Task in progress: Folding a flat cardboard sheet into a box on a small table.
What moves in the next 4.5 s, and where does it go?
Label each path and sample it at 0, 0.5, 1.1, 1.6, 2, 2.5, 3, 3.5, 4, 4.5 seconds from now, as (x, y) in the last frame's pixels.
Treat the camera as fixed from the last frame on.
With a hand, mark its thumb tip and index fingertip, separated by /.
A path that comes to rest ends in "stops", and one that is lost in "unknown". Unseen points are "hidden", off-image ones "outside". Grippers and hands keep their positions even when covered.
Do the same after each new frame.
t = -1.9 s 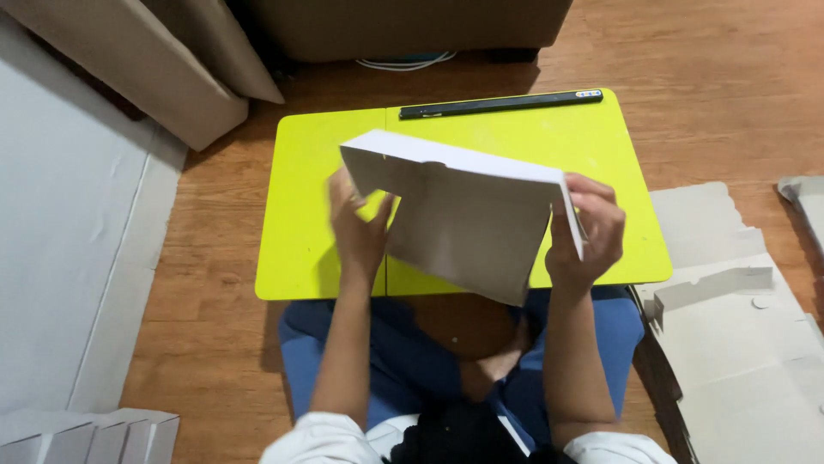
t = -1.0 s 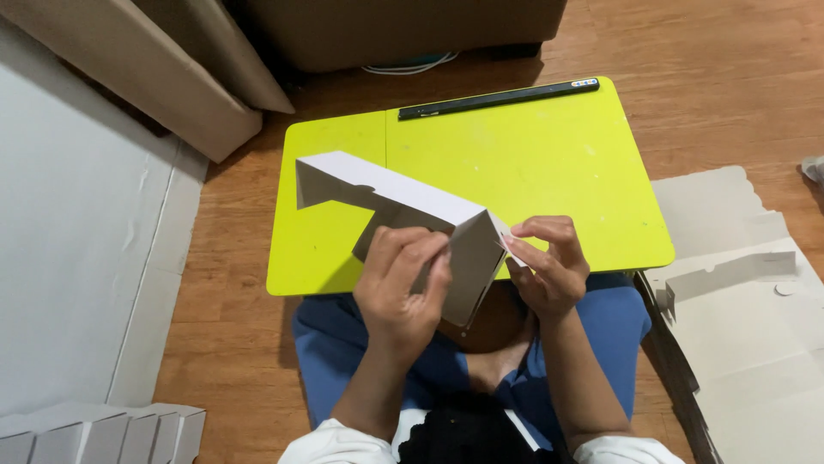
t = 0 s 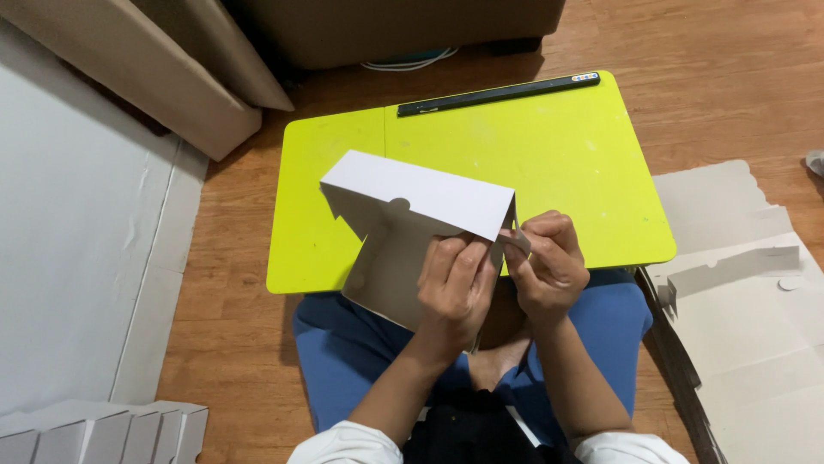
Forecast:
white cardboard box: (420, 235) (430, 220) (425, 231) (425, 231) (424, 227) (416, 226) (420, 231) (418, 237) (417, 236) (432, 227)
left hand: (482, 239)/(490, 245) (487, 237)/(496, 239) (496, 240)/(504, 239) (496, 239)/(503, 238) (496, 236)/(500, 239) (491, 234)/(491, 232) (497, 242)/(501, 236) (495, 244)/(501, 238) (495, 245)/(498, 233) (492, 255)/(506, 223)
right hand: (506, 240)/(506, 233) (507, 236)/(506, 232) (512, 234)/(511, 231) (514, 233)/(509, 231) (503, 235)/(507, 230) (507, 234)/(511, 228) (508, 236)/(511, 235) (506, 237)/(508, 234) (502, 244)/(507, 235) (499, 237)/(528, 212)

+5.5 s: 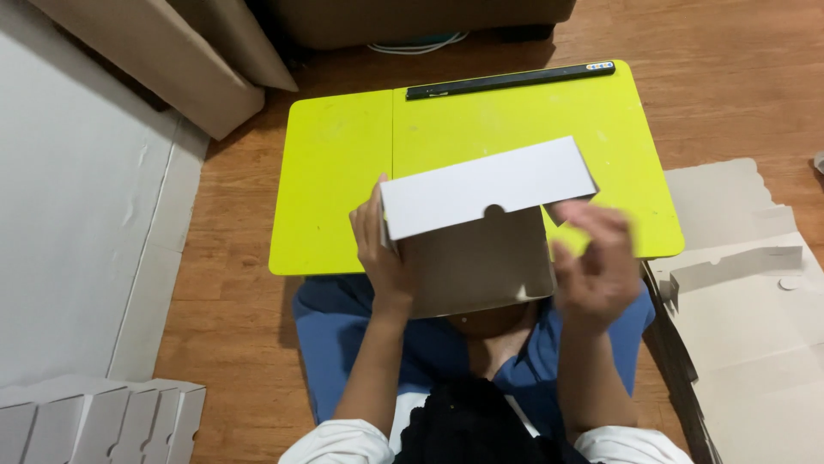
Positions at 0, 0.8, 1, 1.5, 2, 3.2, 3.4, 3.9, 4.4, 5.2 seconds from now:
white cardboard box: (479, 227) (550, 248) (556, 267) (550, 243) (479, 162) (487, 160) (499, 166) (498, 172) (495, 167) (494, 184)
left hand: (400, 218)/(380, 181) (443, 245)/(438, 216) (447, 247)/(443, 232) (446, 245)/(439, 234) (408, 202)/(410, 197) (432, 197)/(432, 191) (434, 197)/(433, 192) (437, 201)/(433, 194) (450, 209)/(438, 205) (441, 213)/(407, 182)
right hand: (543, 240)/(563, 215) (484, 256)/(478, 247) (469, 282)/(474, 242) (463, 287)/(476, 230) (463, 184)/(452, 162) (448, 203)/(443, 203) (451, 199)/(451, 205) (448, 201)/(447, 208) (456, 201)/(459, 193) (456, 229)/(449, 198)

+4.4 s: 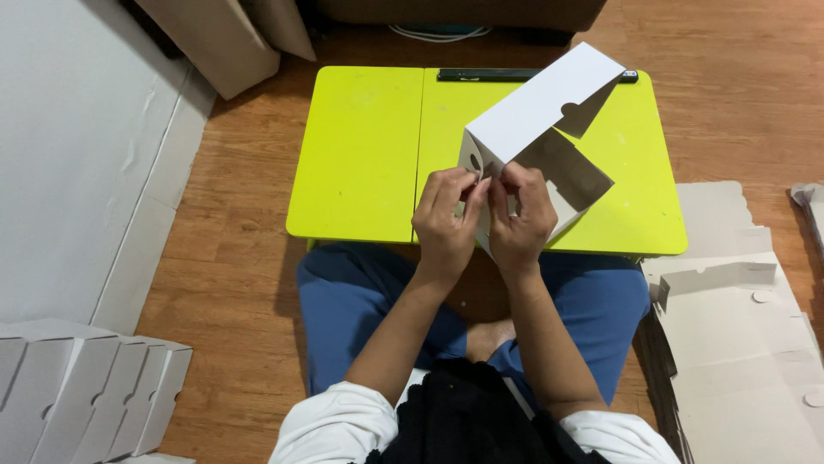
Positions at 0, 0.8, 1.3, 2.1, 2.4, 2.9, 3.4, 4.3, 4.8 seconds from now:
white cardboard box: (541, 144) (534, 163) (528, 162) (521, 148) (520, 166) (513, 175) (511, 175) (515, 164) (503, 159)
left hand: (491, 181)/(481, 175) (478, 185)/(449, 151) (476, 170)/(423, 122) (447, 130)/(454, 131) (442, 133)/(453, 127) (442, 151)/(449, 122) (439, 156)/(452, 118) (448, 169)/(430, 126) (467, 182)/(453, 148)
right hand: (493, 175)/(499, 167) (488, 204)/(487, 172) (639, 166)/(644, 145) (573, 131)/(570, 142) (586, 145)/(576, 164) (574, 149)/(571, 133) (567, 149)/(560, 126) (613, 176)/(605, 134) (547, 185)/(545, 159)

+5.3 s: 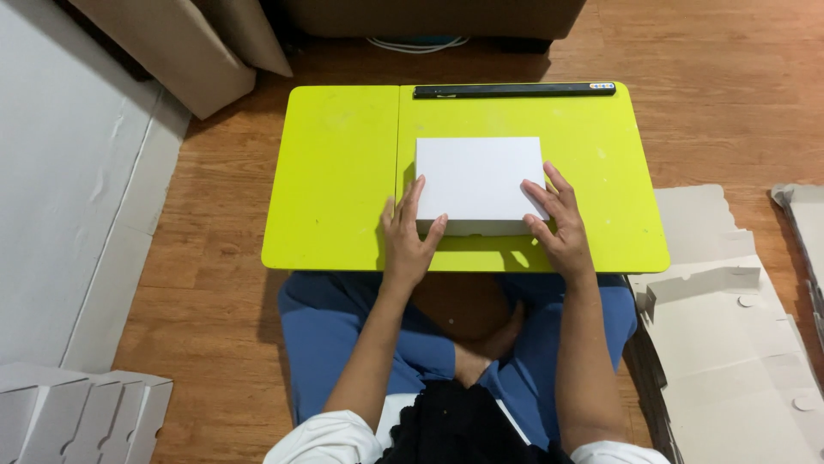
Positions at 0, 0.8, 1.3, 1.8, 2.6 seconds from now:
white cardboard box: (480, 186) (472, 176) (475, 176) (473, 167) (477, 159)
left hand: (445, 214)/(423, 175) (458, 181)/(460, 150) (431, 176)/(407, 139) (437, 182)/(400, 138) (442, 188)/(407, 145)
right hand: (525, 214)/(524, 184) (465, 176)/(479, 153) (535, 172)/(537, 147) (537, 175)/(541, 148) (549, 166)/(547, 141)

